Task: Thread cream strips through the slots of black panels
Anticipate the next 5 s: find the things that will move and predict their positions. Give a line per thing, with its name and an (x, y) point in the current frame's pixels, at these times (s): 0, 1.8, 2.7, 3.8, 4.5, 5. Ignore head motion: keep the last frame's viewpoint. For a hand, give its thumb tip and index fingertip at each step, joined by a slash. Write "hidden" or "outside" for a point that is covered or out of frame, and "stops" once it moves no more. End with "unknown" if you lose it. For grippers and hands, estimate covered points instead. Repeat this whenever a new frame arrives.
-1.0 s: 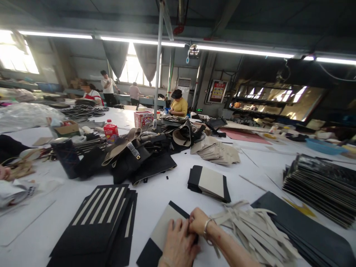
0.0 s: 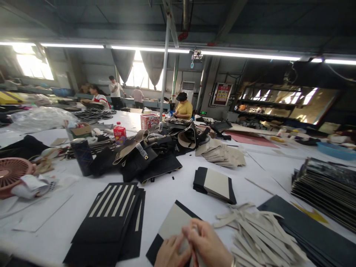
black panel with cream stripes: hidden (176, 233) (175, 232) hidden (184, 225) (181, 232)
bunch of cream strips: (192, 243) (190, 234) (186, 209) (197, 219) (180, 200) (183, 203)
right hand: (183, 230)/(186, 239) (181, 218)/(184, 221) (183, 217)/(183, 216) (183, 211)/(190, 219) (181, 212)/(180, 209) (179, 209)/(180, 209)

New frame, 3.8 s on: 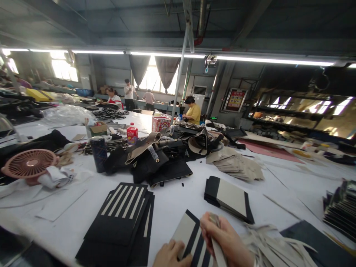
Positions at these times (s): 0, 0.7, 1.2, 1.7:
black panel with cream stripes: hidden (196, 239) (193, 247) (189, 241)
bunch of cream strips: (216, 237) (191, 210) (195, 214) (197, 220)
right hand: (200, 226)/(207, 236) (192, 224)/(191, 220) (190, 220)/(192, 221) (188, 234)/(188, 231)

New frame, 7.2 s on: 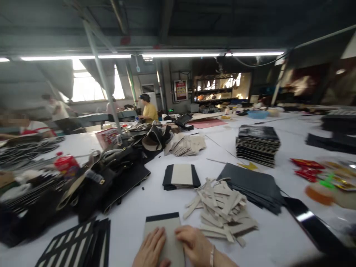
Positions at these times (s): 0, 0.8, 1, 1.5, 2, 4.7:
black panel with cream stripes: (164, 243) (160, 244) (159, 246) (158, 249) (157, 246) (154, 252)
left hand: outside/(166, 241) (179, 246)/(175, 232) (179, 247)/(175, 233) (172, 252)/(174, 230) (172, 250)/(174, 234) (173, 266)/(173, 243)
right hand: (182, 246)/(174, 245) (179, 220)/(176, 220) (178, 222)/(175, 220) (176, 231)/(177, 232) (182, 231)/(180, 225) (155, 239)/(161, 242)

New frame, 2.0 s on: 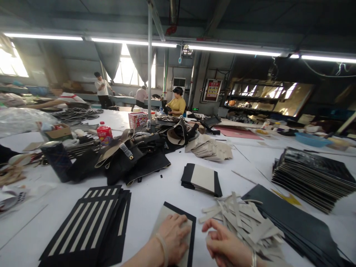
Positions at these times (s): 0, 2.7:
left hand: (190, 248)/(192, 233) (185, 262)/(188, 240)
right hand: (204, 236)/(201, 228) (181, 231)/(186, 237)

